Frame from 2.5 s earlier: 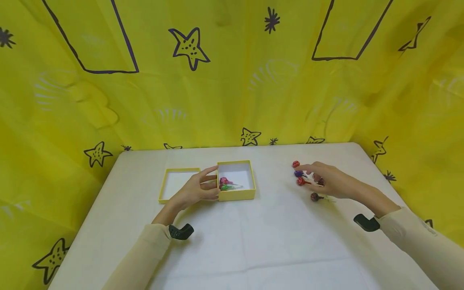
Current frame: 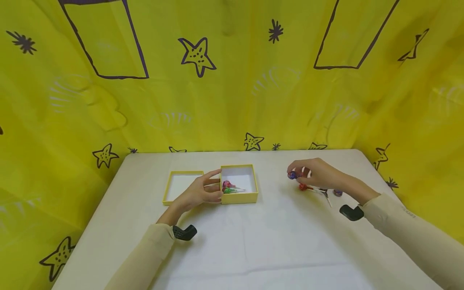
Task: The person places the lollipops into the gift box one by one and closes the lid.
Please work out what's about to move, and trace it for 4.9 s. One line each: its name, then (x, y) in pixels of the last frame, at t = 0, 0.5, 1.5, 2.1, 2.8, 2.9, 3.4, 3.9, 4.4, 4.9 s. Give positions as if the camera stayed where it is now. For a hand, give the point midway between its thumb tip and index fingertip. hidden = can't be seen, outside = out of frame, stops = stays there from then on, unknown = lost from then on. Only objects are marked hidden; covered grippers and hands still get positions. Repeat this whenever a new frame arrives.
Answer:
purple lollipop: (292, 175) (268, 165) (236, 170) (230, 176) (229, 177) stops
right hand: (297, 178) (272, 167) (239, 172) (232, 178) (230, 177) (230, 178) (229, 178) (229, 178) (230, 179) (239, 176)

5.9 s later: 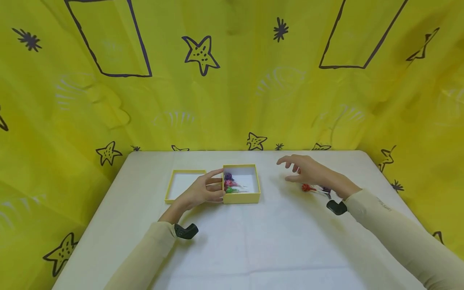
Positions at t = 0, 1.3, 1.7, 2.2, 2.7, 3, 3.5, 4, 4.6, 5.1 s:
purple lollipop: hidden (322, 182) (322, 182) (322, 181) (321, 175) (313, 171) (293, 161) (270, 155) (244, 163) (233, 175)
right hand: (286, 173) (325, 184) (324, 184) (324, 183) (322, 179) (316, 174) (296, 165) (273, 159) (247, 166) (237, 177)

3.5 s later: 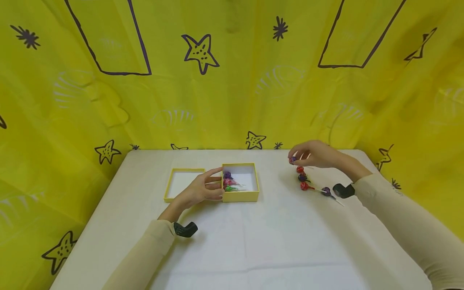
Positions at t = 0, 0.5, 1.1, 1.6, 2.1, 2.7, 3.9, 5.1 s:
purple lollipop: (292, 160) (269, 154) (243, 162) (232, 173) (228, 183) (228, 187) stops
right hand: (295, 164) (272, 157) (246, 165) (236, 176) (230, 186) (231, 190) (236, 183) (302, 176)

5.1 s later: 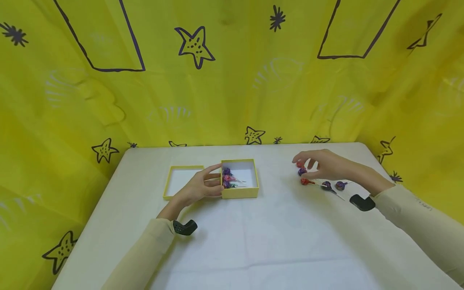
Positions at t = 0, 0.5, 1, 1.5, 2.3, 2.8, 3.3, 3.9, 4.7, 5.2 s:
purple lollipop: (340, 186) (340, 186) (340, 186) (340, 185) (339, 185) (340, 185) (338, 177) (323, 161) (286, 146) (261, 149)
right hand: (302, 172) (328, 179) (342, 183) (344, 187) (343, 188) (342, 189) (341, 181) (327, 164) (289, 149) (264, 150)

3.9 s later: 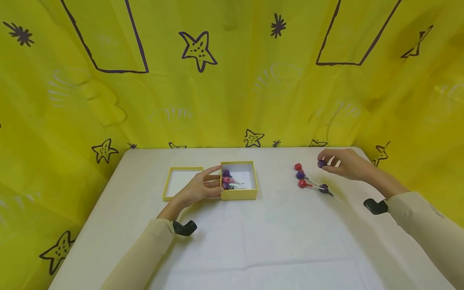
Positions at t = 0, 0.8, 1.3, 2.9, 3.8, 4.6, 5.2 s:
purple lollipop: (321, 164) (285, 149) (261, 151) (227, 175) stops
right hand: (324, 167) (288, 152) (263, 153) (229, 177) (228, 181) (229, 181) (244, 170)

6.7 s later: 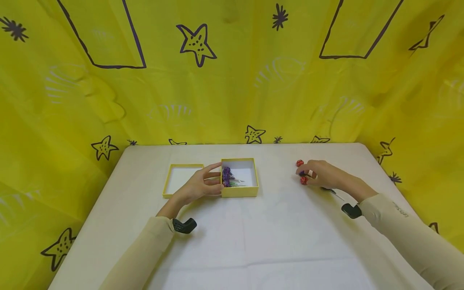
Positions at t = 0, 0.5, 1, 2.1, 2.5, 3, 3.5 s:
red lollipop: (304, 180) (304, 180) (305, 180) (294, 165) (276, 154) (260, 152) (247, 156)
right hand: (305, 180) (306, 183) (306, 183) (297, 168) (279, 157) (262, 154) (250, 157)

